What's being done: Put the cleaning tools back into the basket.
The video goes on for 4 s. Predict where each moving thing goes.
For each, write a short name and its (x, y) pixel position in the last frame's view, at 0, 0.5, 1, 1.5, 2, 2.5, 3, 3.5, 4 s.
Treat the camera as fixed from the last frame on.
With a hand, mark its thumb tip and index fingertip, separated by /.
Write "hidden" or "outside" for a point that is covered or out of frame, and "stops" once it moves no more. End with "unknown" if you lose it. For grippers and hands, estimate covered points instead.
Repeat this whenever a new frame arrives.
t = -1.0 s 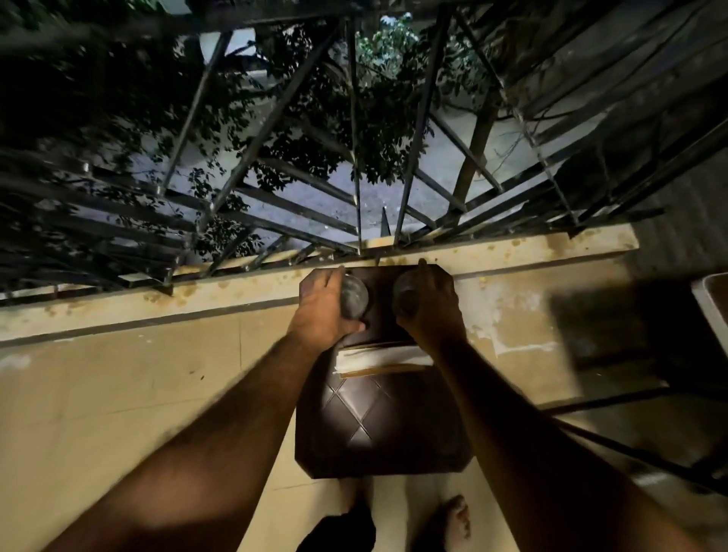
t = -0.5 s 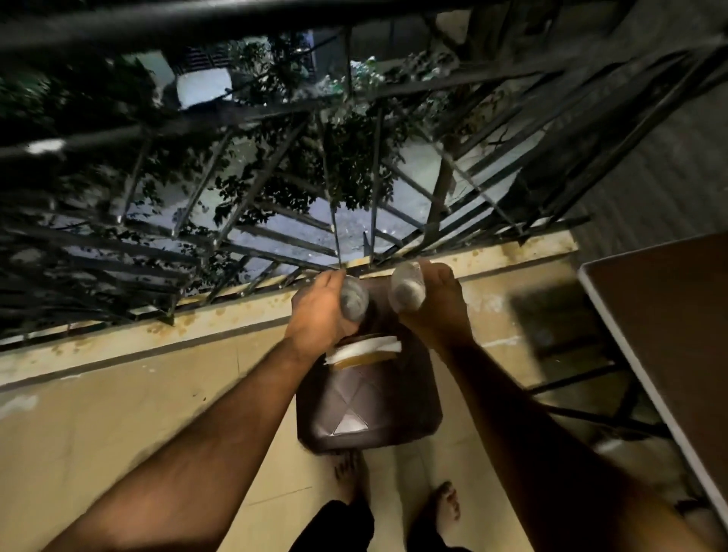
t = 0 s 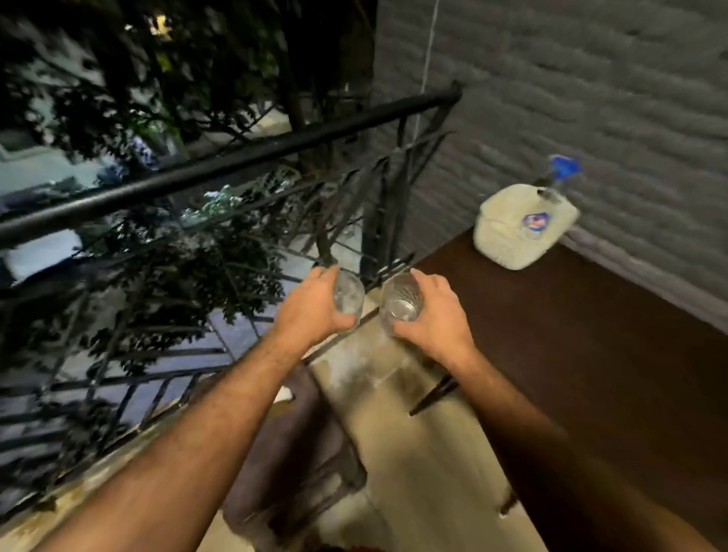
clear faceted drinking glass: (347, 296) (550, 308) (647, 312) (662, 308) (655, 295) (655, 288) stops
clear patterned drinking glass: (400, 302) (614, 327) (719, 353) (723, 349) (706, 325) (700, 316) stops
left hand: (359, 317)/(340, 261) (574, 330)/(552, 261) (671, 326)/(664, 272) (685, 318)/(673, 275) (672, 304)/(665, 271) (671, 295)/(666, 262) (667, 297)/(658, 259) (669, 296)/(659, 258) (671, 298)/(653, 254)
right hand: (394, 322)/(417, 270) (612, 344)/(654, 293) (718, 353)/outside (718, 343)/outside (703, 323)/outside (695, 312)/outside (698, 308)/outside (697, 308)/outside (708, 305)/outside

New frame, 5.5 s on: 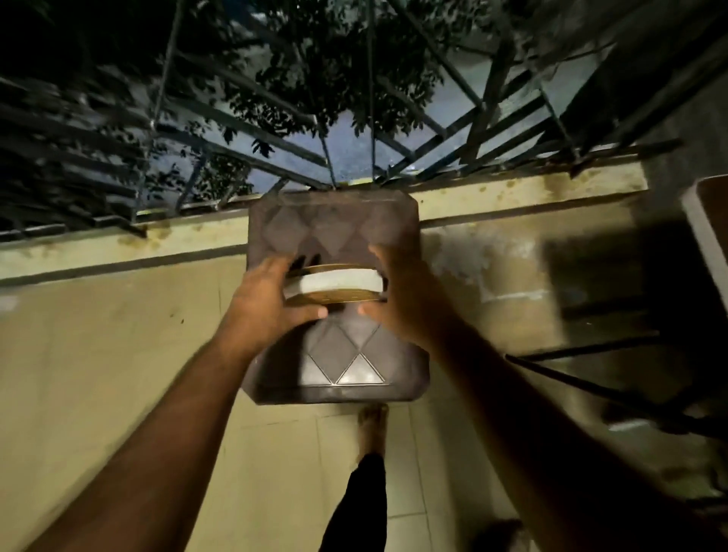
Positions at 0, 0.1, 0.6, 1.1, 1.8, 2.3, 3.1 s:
brown napkin holder with white napkins: (334, 286) (334, 286) (342, 277) (647, 232) outside outside outside
left hand: (326, 313)/(299, 260) (311, 327)/(294, 264) (323, 294)/(320, 261) (627, 251)/(657, 174) outside outside outside
right hand: (360, 312)/(373, 251) (352, 306)/(357, 253) (370, 284)/(370, 252) (720, 278)/outside outside outside outside

